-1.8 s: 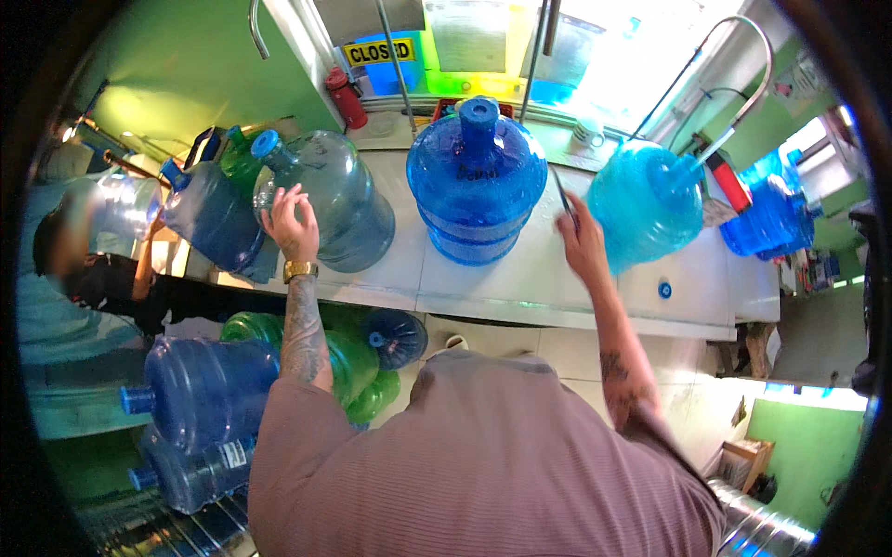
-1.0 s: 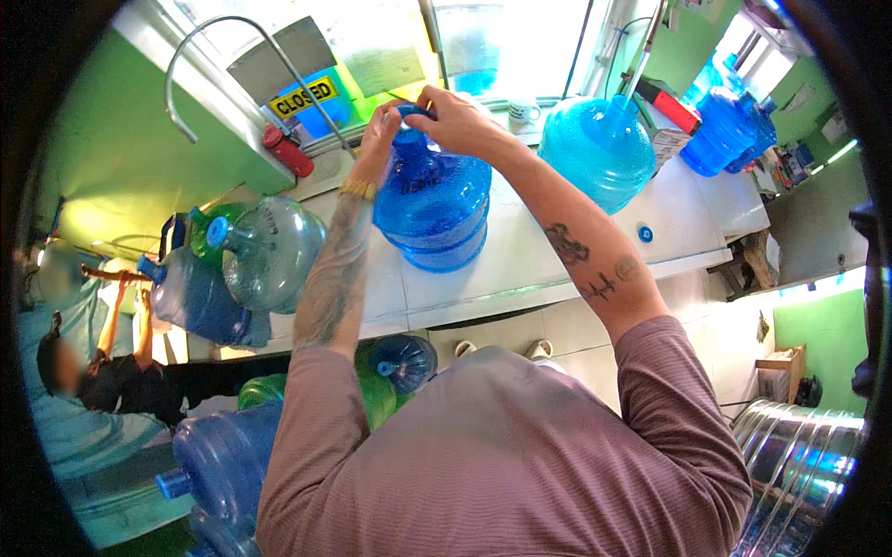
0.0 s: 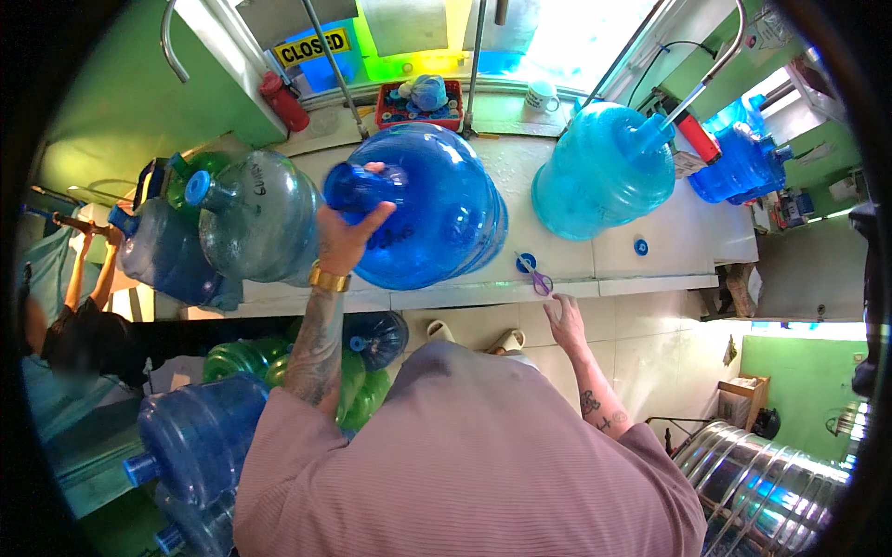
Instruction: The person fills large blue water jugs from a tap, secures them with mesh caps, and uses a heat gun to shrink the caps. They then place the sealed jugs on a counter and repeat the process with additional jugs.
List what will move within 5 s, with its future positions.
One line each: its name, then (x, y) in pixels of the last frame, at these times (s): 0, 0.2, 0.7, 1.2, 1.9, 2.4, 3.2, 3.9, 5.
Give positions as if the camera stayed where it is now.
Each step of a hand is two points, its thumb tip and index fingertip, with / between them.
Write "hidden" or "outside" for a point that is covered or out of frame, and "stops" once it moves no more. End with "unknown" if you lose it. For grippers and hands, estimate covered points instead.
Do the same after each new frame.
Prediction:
dark blue water jug with handwriting: (422, 206) (436, 232) (500, 242) (503, 235) (426, 180) (446, 163) (460, 154) stops
clear grey water jug with handwriting: (259, 217) (259, 217) (259, 217) (259, 217) (259, 217) (259, 217) (259, 217) (259, 217) (285, 239)
purple-handled scissors: (538, 278) (538, 278) (538, 278) (538, 278) (538, 278) (538, 278) (538, 278) (538, 278) (223, 175)
left hand: (390, 206)/(373, 170) (318, 222)/(326, 206) (405, 246)/(431, 239) (373, 232)/(404, 226) (430, 154)/(403, 135) (458, 137)/(422, 125) (490, 127)/(435, 107) (435, 123)/(365, 98) (205, 163)/(229, 168)
right hand: (546, 306)/(556, 294) (567, 318)/(564, 311) (564, 291)/(580, 245) (612, 254)/(612, 224) outside outside (489, 127)/(482, 142) (542, 223)/(541, 218) (209, 190)/(235, 181)

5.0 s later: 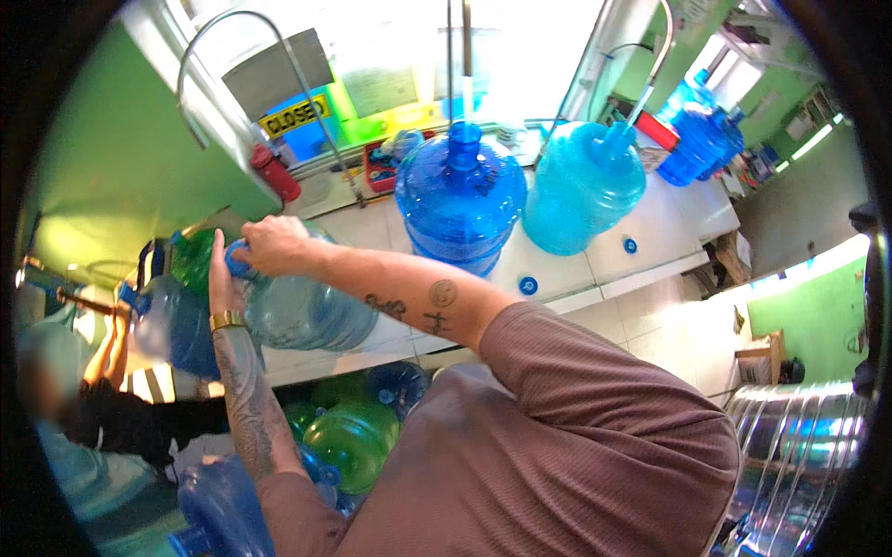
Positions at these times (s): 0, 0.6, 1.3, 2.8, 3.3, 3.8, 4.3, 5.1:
clear grey water jug with handwriting: (307, 301) (311, 297) (295, 298) (302, 295) (333, 255) stops
purple-handled scissors: (248, 240) (236, 228) hidden (451, 324) stops
light blue jug cap: (236, 258) (236, 250) (432, 322) stops
left hand: (220, 233)/(244, 237) (219, 248)/(229, 234) (208, 303)/(213, 315) (239, 289)/(225, 280) (241, 262)/(207, 266) (455, 179)/(421, 161) (453, 182)/(427, 165) (464, 179)/(430, 164)
right hand: (234, 256)/(255, 248) (235, 257)/(242, 239) (424, 314)/(428, 294) (529, 218)/(522, 228) (520, 249)/(517, 255) (613, 198)/(610, 204) (605, 196)/(603, 202) (515, 250)/(507, 239)

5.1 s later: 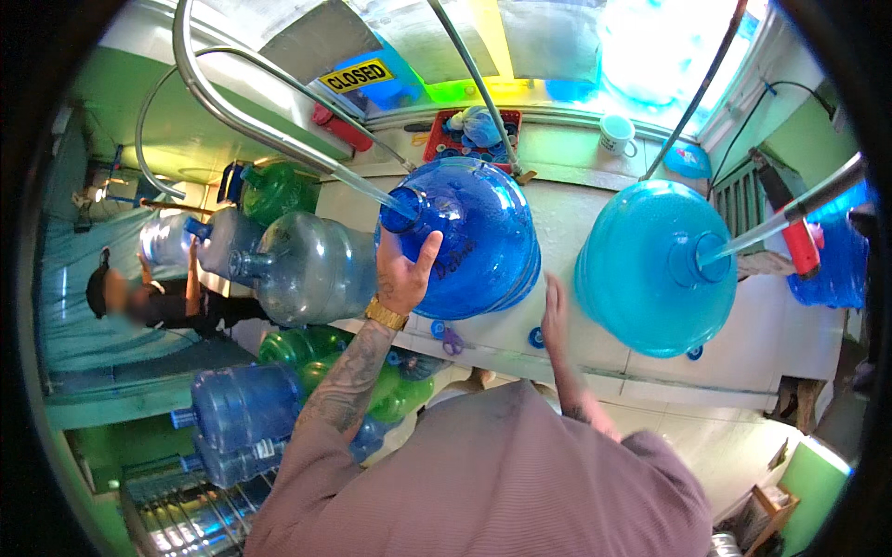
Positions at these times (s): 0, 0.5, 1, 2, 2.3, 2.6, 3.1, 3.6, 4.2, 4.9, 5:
clear grey water jug with handwriting: (314, 269) (314, 269) (286, 277) (319, 251) (311, 266) (310, 263) (294, 243) (307, 237) (311, 237) stops
left hand: (439, 238)/(413, 203) (245, 296)/(224, 282) (278, 256)/(263, 249) (342, 297)/(363, 291) (275, 297)/(291, 285) (230, 264)/(230, 256) (286, 238)/(273, 223) (301, 222)/(278, 213) stops
right hand: (548, 296)/(548, 277) (542, 181)/(549, 174) (504, 340)/(507, 335) (238, 309)/(252, 270) (305, 266)/(340, 220) (382, 262)/(412, 260) (441, 199)/(456, 182) (449, 179)/(463, 170) (451, 182)/(461, 177) (428, 178)/(434, 183) (443, 207)/(445, 216)

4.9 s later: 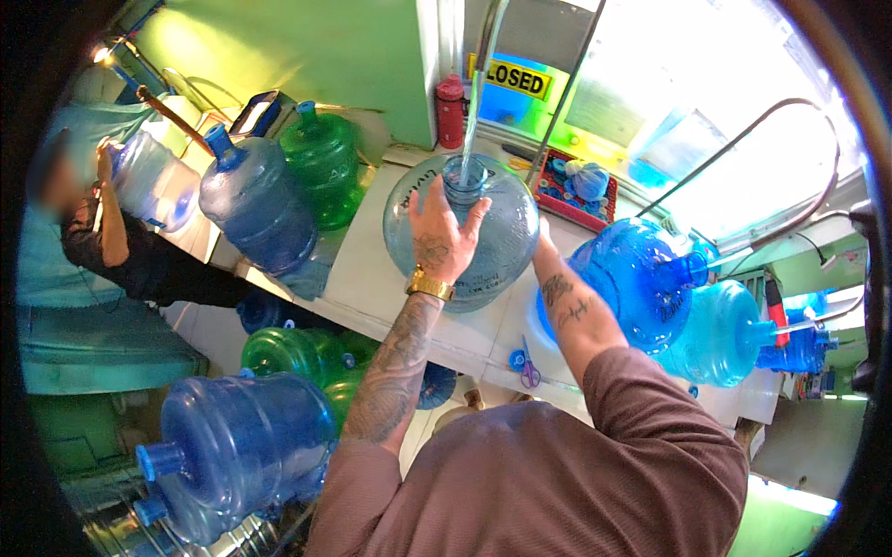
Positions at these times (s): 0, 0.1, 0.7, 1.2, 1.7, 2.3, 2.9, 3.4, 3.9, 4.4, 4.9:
dark blue water jug with handwriting: (623, 283) (623, 283) (633, 288) (619, 284) (623, 285) (631, 296) (644, 304) stops
clear grey water jug with handwriting: (461, 233) (463, 232) (492, 247) stops
purple-handled scissors: (530, 370) (530, 370) (530, 370) (530, 370) (530, 370) (530, 370) (530, 370) (487, 359) (534, 370) (547, 357) (547, 357)
blue jug cap with white center: (693, 391) (693, 391) (693, 391) (693, 391) (693, 391) (693, 391) (693, 391) (689, 390) (640, 396) stops
left hand: (488, 205)/(440, 179) (486, 206)/(439, 181) (679, 303)/(661, 246) (659, 288)/(642, 249) (659, 289)/(640, 247) (665, 286)/(648, 244) (578, 404)/(577, 382) (492, 367)/(488, 356) (529, 378)/(524, 371) (534, 394)/(532, 385) (588, 395)/(578, 387)
right hand: (524, 206)/(520, 212) (532, 240)/(523, 247) (636, 296)/(629, 294) (598, 234)/(602, 229) (607, 234)/(608, 229) (616, 386)/(616, 383) (621, 463)/(621, 466) (680, 392)/(687, 385) (636, 413)/(638, 397) (635, 487)/(632, 489) (580, 499)/(570, 509)

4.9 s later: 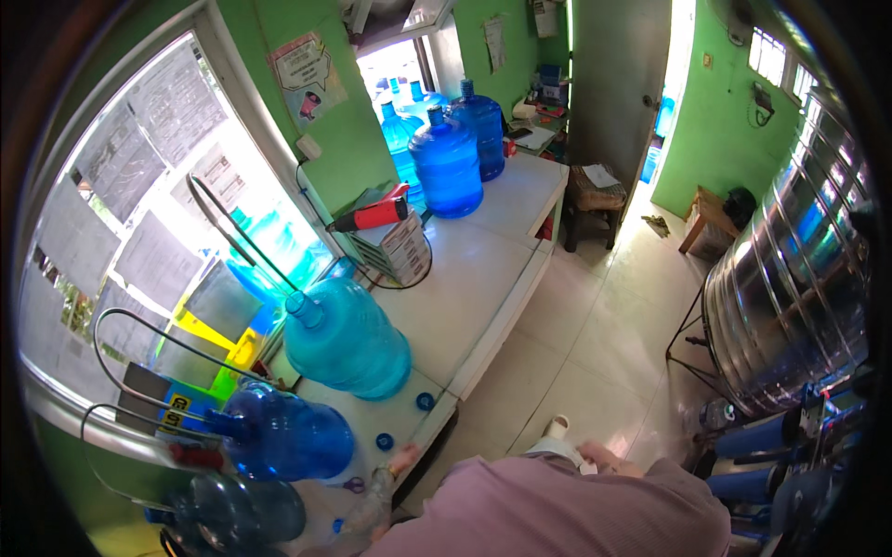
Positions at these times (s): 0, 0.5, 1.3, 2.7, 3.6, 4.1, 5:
left hand: (421, 445)/(420, 446) (495, 422)/(484, 423) (271, 325)/(265, 331) (270, 376)/(274, 389) stops
right hand: (572, 447)/(581, 456) (594, 386)/(599, 389) (589, 279)/(588, 283) (433, 134)/(448, 124) stops

